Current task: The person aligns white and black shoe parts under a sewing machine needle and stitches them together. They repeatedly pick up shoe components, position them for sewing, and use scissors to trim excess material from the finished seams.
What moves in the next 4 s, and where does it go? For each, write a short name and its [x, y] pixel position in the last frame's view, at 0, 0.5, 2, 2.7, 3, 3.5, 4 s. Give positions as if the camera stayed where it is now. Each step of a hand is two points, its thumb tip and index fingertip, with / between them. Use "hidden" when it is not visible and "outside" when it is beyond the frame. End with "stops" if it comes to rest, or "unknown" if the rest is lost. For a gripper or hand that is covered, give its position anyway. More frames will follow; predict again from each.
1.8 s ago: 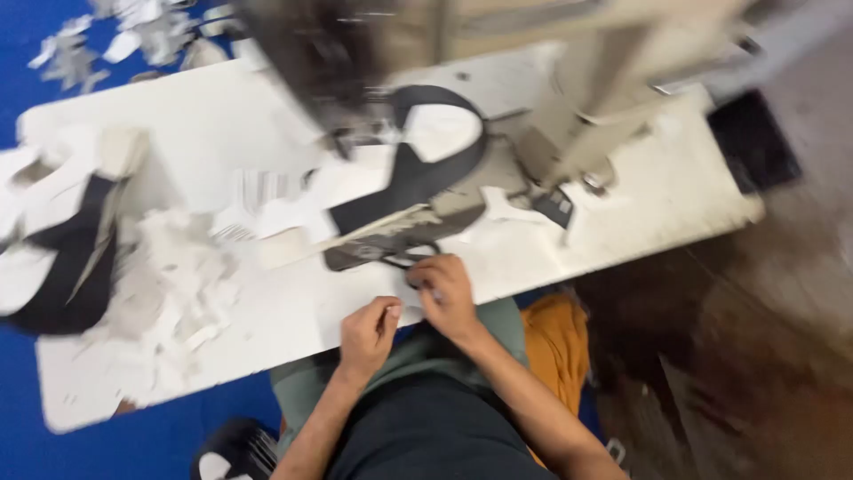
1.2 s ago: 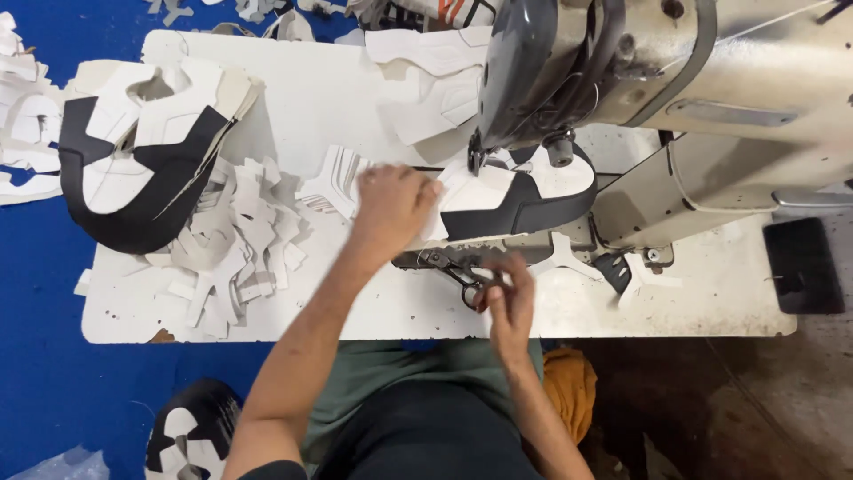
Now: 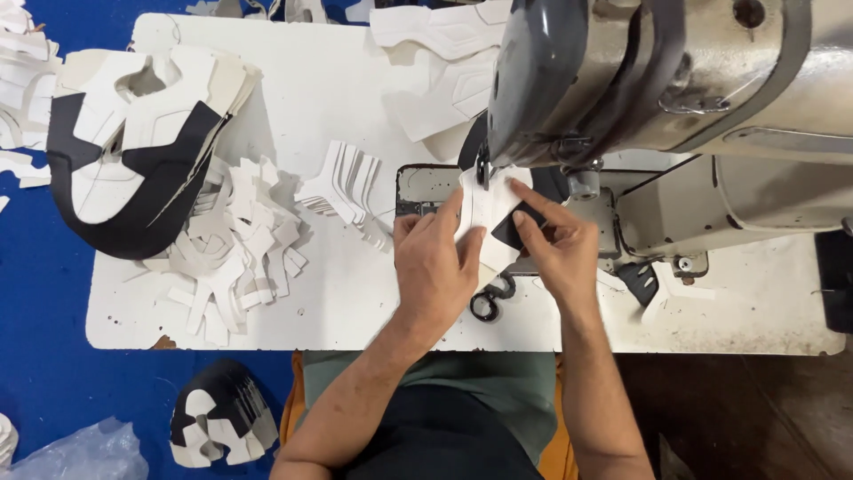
black and white shoe upper: [498, 207] [498, 200] [512, 188] [508, 192] [512, 188] [507, 180] [524, 178]
left hand: [482, 231]/[462, 190] [486, 232]/[460, 188] [485, 219]/[477, 186] [452, 215]/[462, 213] [480, 192]/[476, 202] [471, 182]/[472, 191] [414, 212]/[408, 190]
right hand: [515, 215]/[517, 187] [520, 202]/[519, 177] [518, 208]/[535, 177] [514, 215]/[533, 180] [513, 212]/[539, 177] [799, 238]/outside [751, 292]/[742, 279]

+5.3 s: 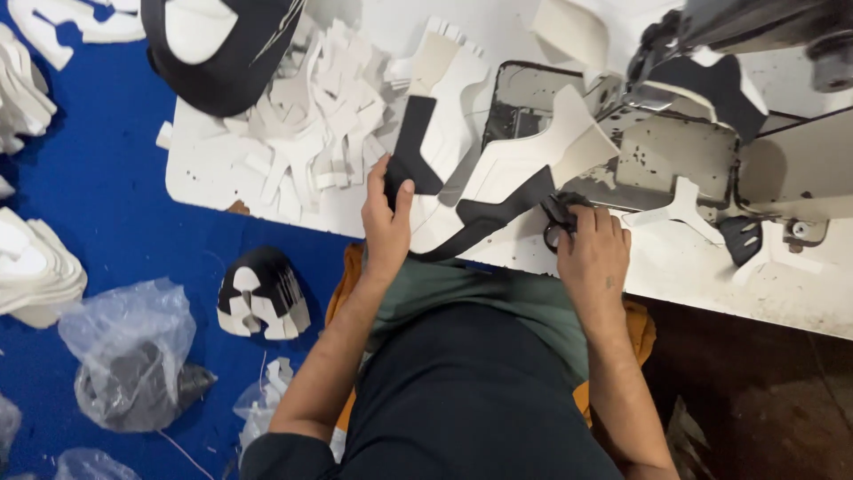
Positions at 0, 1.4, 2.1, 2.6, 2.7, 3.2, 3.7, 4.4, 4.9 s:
black-handled scissors: [560, 217] [502, 276] [462, 271] [486, 251] [484, 249] [558, 264] [655, 210] [667, 196] [667, 196]
black and white shoe upper: [473, 180] [458, 174] [458, 176] [460, 168] [461, 172] [461, 174] [456, 187] [568, 195] [560, 195]
stack of white Y-shaped pieces: [446, 47] [446, 47] [446, 47] [446, 47] [446, 47] [446, 47] [446, 47] [446, 47] [460, 65]
left hand: [409, 182]/[390, 156] [379, 211]/[373, 211] [381, 214]/[375, 216] [402, 202]/[368, 173] [404, 205]/[371, 175] [396, 202]/[373, 184] [390, 197]/[365, 167] [503, 217]/[497, 190] [479, 61]/[440, 22]
right hand: [562, 235]/[573, 209] [571, 274]/[530, 315] [507, 258]/[478, 281] [547, 247]/[489, 293] [547, 247]/[498, 296] [554, 277]/[537, 285] [642, 229]/[663, 244] [627, 250]/[660, 234] [553, 215]/[568, 189]

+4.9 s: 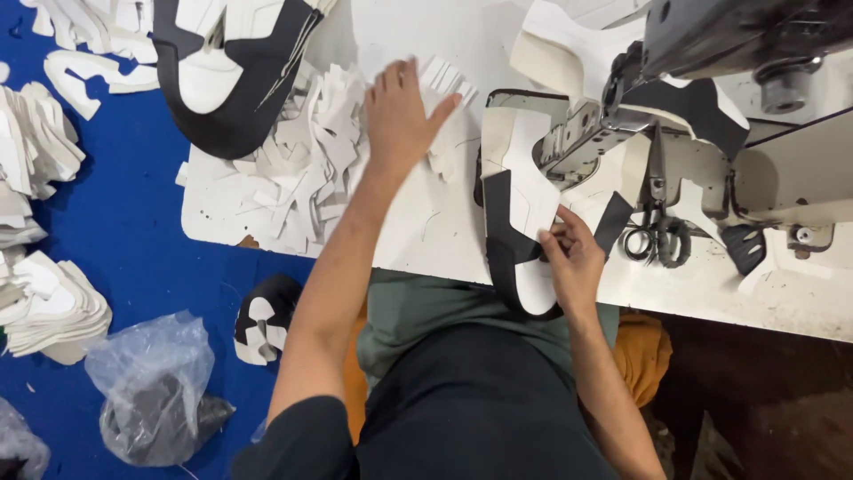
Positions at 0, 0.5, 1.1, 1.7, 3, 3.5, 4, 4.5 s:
black and white shoe upper: [546, 213] [537, 207] [537, 216] [544, 223] [539, 233] stops
stack of white Y-shaped pieces: [440, 100] [436, 155] [354, 161] stops
white Y-shaped piece: hidden hidden [342, 172] [419, 204] [519, 207] [520, 207] [516, 207] [524, 207]
left hand: [459, 95]/[421, 63] [426, 152]/[425, 139] [351, 182]/[329, 159] [405, 221]/[402, 208] [493, 231]/[492, 217] [490, 229]/[487, 217] [487, 229]/[484, 219] [497, 241]/[484, 215]
right hand: [543, 233]/[555, 207] [543, 231]/[555, 208] [540, 237]/[553, 212] [542, 250]/[546, 230] [553, 247]/[544, 244] stops

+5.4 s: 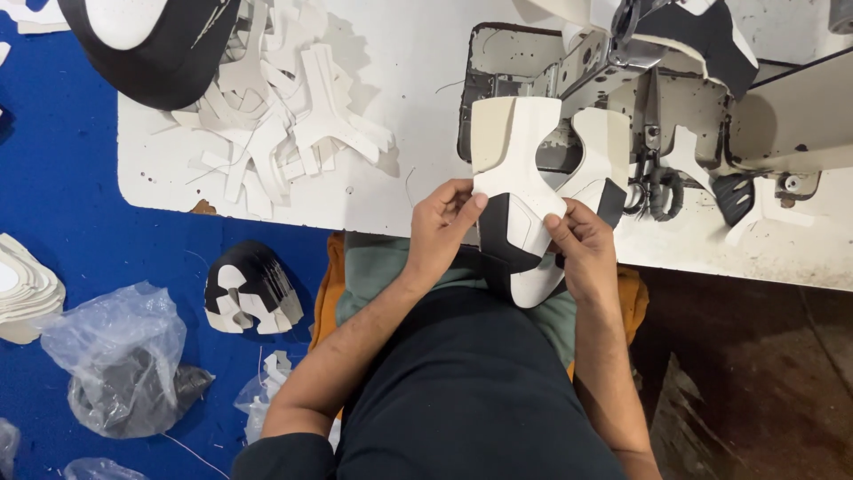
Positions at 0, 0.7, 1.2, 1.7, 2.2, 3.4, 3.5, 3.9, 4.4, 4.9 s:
black and white shoe upper: [544, 200] [540, 202] [526, 210] [532, 206] [541, 216] [559, 195] [564, 188] [566, 167] [569, 153] [564, 126]
white Y-shaped piece: [520, 171] [515, 174] [500, 182] [511, 185] [517, 201] [571, 148] [577, 140] [586, 113] [602, 87] [612, 67]
left hand: [482, 198]/[486, 189] [498, 196]/[496, 184] [488, 199]/[485, 197] [498, 200]/[498, 185] [519, 171]/[513, 163] [588, 86]/[590, 72] [594, 74]/[594, 63] [599, 50]/[601, 43] [591, 69]/[587, 52] [600, 12]/outside
right hand: [550, 216]/[543, 203] [546, 222]/[542, 215] [551, 224]/[535, 211] [543, 229]/[541, 216] [547, 248]/[546, 232] [600, 214]/[598, 197] [607, 204]/[601, 191] [614, 182]/[609, 172] [628, 153]/[620, 146] [624, 117]/[611, 127]

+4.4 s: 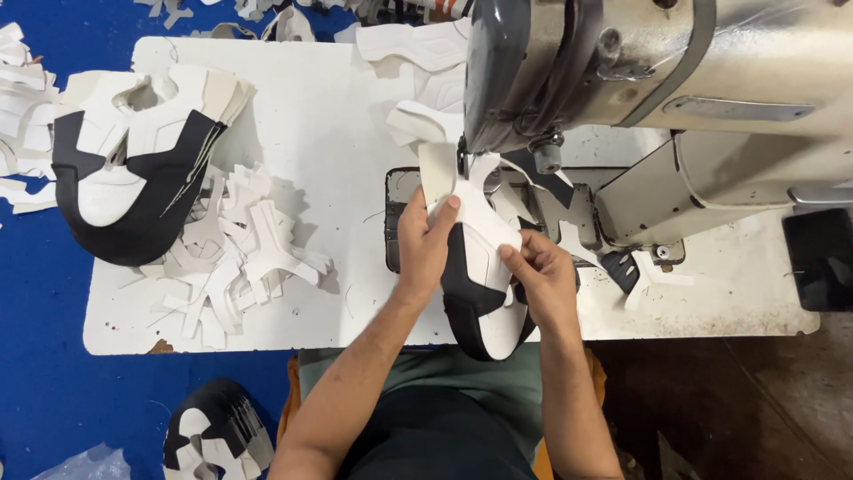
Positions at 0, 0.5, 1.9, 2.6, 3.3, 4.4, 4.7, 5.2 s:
black-handled scissors: [549, 262] [549, 262] [549, 262] [549, 262] [549, 262] [533, 297] [549, 286] [387, 289]
black and white shoe upper: [433, 125] [433, 125] [433, 125] [433, 125] [433, 125] [405, 100] [244, 176] [279, 184]
black and white shoe upper: [480, 253] [472, 232] [426, 233] [474, 218] [474, 214] [476, 226] stops
white Y-shaped piece: [473, 207] [475, 191] [446, 177] [414, 147] [402, 160] [359, 230] stops
left hand: [456, 197]/[456, 187] [455, 164]/[454, 156] [452, 171]/[441, 145] [437, 191]/[422, 178] [439, 197]/[423, 187] [387, 110]/[364, 83] [300, 223]/[254, 202] [315, 242]/[285, 227]
right hand: [503, 247]/[500, 243] [492, 224]/[489, 231] [463, 192]/[454, 218] [733, 189]/[794, 159] [740, 227]/[809, 187] [545, 283]/[560, 256] [559, 297]/[560, 278] [388, 317]/[408, 291]

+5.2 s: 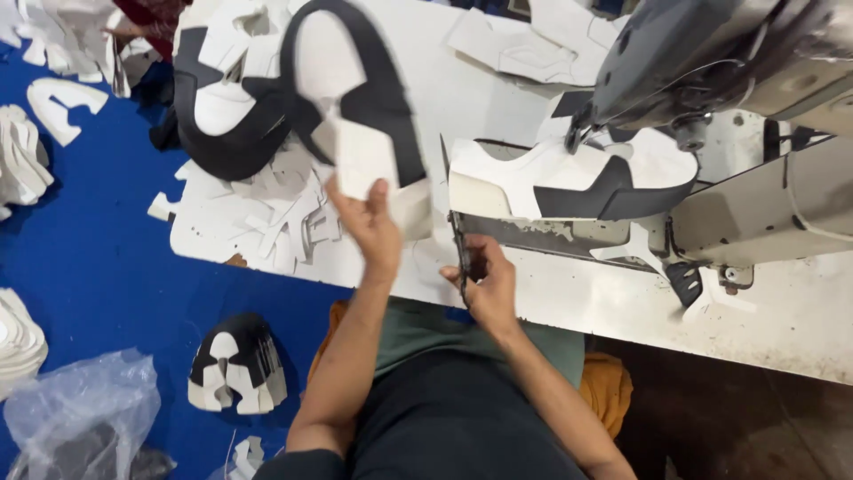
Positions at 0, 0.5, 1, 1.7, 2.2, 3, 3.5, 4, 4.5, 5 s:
black-handled scissors: [457, 233] [514, 234] stops
black and white shoe upper: [353, 120] [251, 368] stops
black and white shoe upper: [580, 176] [584, 155] [567, 153] [559, 132] [562, 132] [580, 128] [566, 143] [574, 135] stops
black and white shoe upper: [229, 91] [229, 91] [229, 91] [229, 91] [229, 91] [229, 91] [229, 91] [229, 91] [219, 76] [538, 258]
white Y-shaped piece: [517, 173] [511, 149] [540, 169] [540, 137] [548, 139] [540, 88] [537, 99] stops
left hand: [385, 181]/[356, 163] [508, 151]/[496, 138] [546, 203]/[530, 158] [560, 155]/[540, 113] [552, 148]/[541, 104] [516, 146]/[523, 150] [536, 137]/[534, 157] [394, 124]/[364, 105] [232, 108]/[182, 92] [483, 303]/[477, 282]
right hand: [441, 268]/[461, 247] [554, 232]/[573, 214] [576, 192]/[586, 155] [585, 144]/[583, 128] [576, 145]/[576, 126] [580, 151]/[594, 125] [816, 197]/[852, 167] unknown

